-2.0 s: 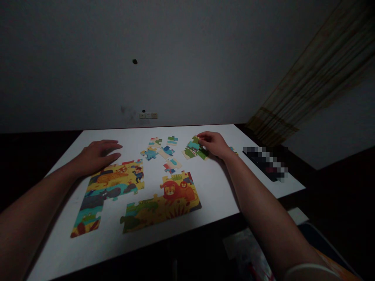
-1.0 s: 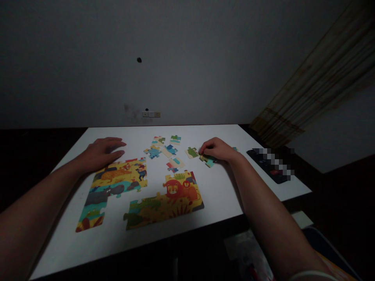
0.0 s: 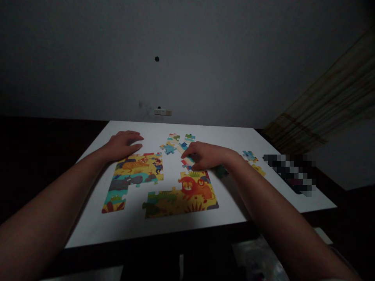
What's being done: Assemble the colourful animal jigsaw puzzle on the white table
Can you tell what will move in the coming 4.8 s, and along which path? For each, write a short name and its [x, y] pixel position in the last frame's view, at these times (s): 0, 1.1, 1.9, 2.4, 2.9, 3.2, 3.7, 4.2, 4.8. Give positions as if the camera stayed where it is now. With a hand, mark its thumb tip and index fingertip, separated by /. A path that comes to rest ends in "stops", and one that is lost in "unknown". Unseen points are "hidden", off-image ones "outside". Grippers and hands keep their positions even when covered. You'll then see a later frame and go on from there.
red, white and blue striped puzzle piece: [187, 162] [176, 155] [171, 157] [171, 160] [171, 160] [172, 160] [178, 149] [179, 150] [178, 153]
left hand: [146, 145]/[143, 140] [143, 146]/[144, 140] [148, 154]/[147, 141] stops
right hand: [194, 167]/[183, 158] [172, 155]/[168, 150] [172, 157]/[168, 149] [172, 153]/[169, 154] [171, 151]/[170, 154] [174, 165]/[165, 157] [172, 153]/[172, 143] [171, 150]/[173, 145] [174, 154]/[175, 146]

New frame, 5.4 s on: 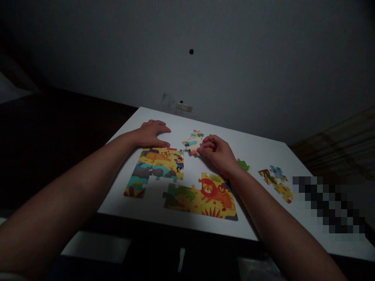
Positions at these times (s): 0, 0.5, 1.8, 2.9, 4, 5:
red, white and blue striped puzzle piece: [194, 148] [190, 151] [190, 157] [203, 155] [193, 158] [193, 153]
right hand: [197, 150]/[202, 144] [195, 154]/[193, 147] [196, 160]/[193, 154] [207, 149]/[203, 146] [198, 154]/[197, 155] [197, 148]/[193, 143]

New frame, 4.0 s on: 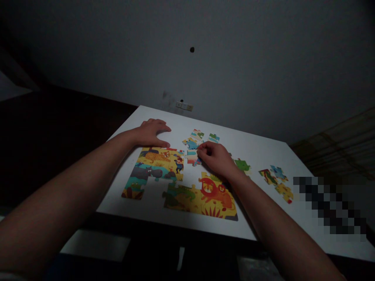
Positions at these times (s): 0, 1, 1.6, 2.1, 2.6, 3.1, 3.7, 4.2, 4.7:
red, white and blue striped puzzle piece: [193, 158] [194, 153] [193, 151] [193, 148] [189, 148] stops
light blue and yellow puzzle piece: [191, 144] [191, 144] [191, 144] [194, 144] [196, 144] [198, 144] [199, 146] [201, 149] [203, 147]
right hand: [198, 154]/[197, 154] [197, 147]/[193, 142] [194, 154]/[191, 155] [203, 151]/[191, 146] [202, 150]/[195, 148] [199, 152]/[191, 145] [199, 150]/[194, 144] [200, 152]/[195, 145] [203, 154]/[195, 141]

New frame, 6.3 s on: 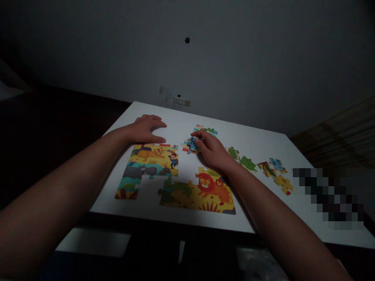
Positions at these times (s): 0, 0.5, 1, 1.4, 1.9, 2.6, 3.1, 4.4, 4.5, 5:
light blue and yellow puzzle piece: [193, 144] [184, 146] [193, 144] [190, 144] [189, 144] [184, 151] stops
right hand: [194, 141]/[189, 137] [186, 143]/[188, 148] [194, 138]/[196, 140] [192, 143]/[193, 138] [190, 147]/[191, 142] [187, 160]/[182, 153] [188, 158]/[183, 155] stops

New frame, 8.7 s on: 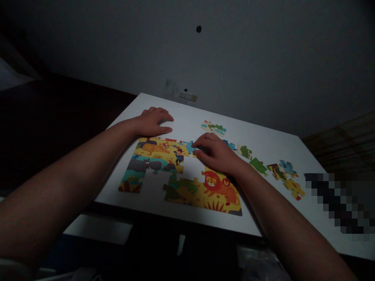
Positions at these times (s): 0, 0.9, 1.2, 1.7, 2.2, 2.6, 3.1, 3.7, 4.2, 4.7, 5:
joined puzzle section with lions: [204, 191] [204, 191] [204, 191] [204, 191] [204, 191] [197, 188] [197, 189] [195, 188] [195, 188] [195, 185] [196, 185]
left hand: [172, 131]/[172, 121] [172, 131]/[173, 122] [171, 131]/[172, 121] [172, 131]/[172, 121] [174, 138]/[175, 123] [173, 152]/[181, 128] [176, 153]/[185, 132] stops
right hand: [195, 152]/[190, 150] [196, 157]/[191, 145] [196, 159]/[190, 151] [196, 158]/[192, 153] [192, 173]/[192, 169] [186, 201]/[186, 190] [185, 200]/[184, 185] [182, 200]/[179, 186] [180, 201]/[173, 190] [176, 197]/[169, 187] [177, 197]/[169, 190]

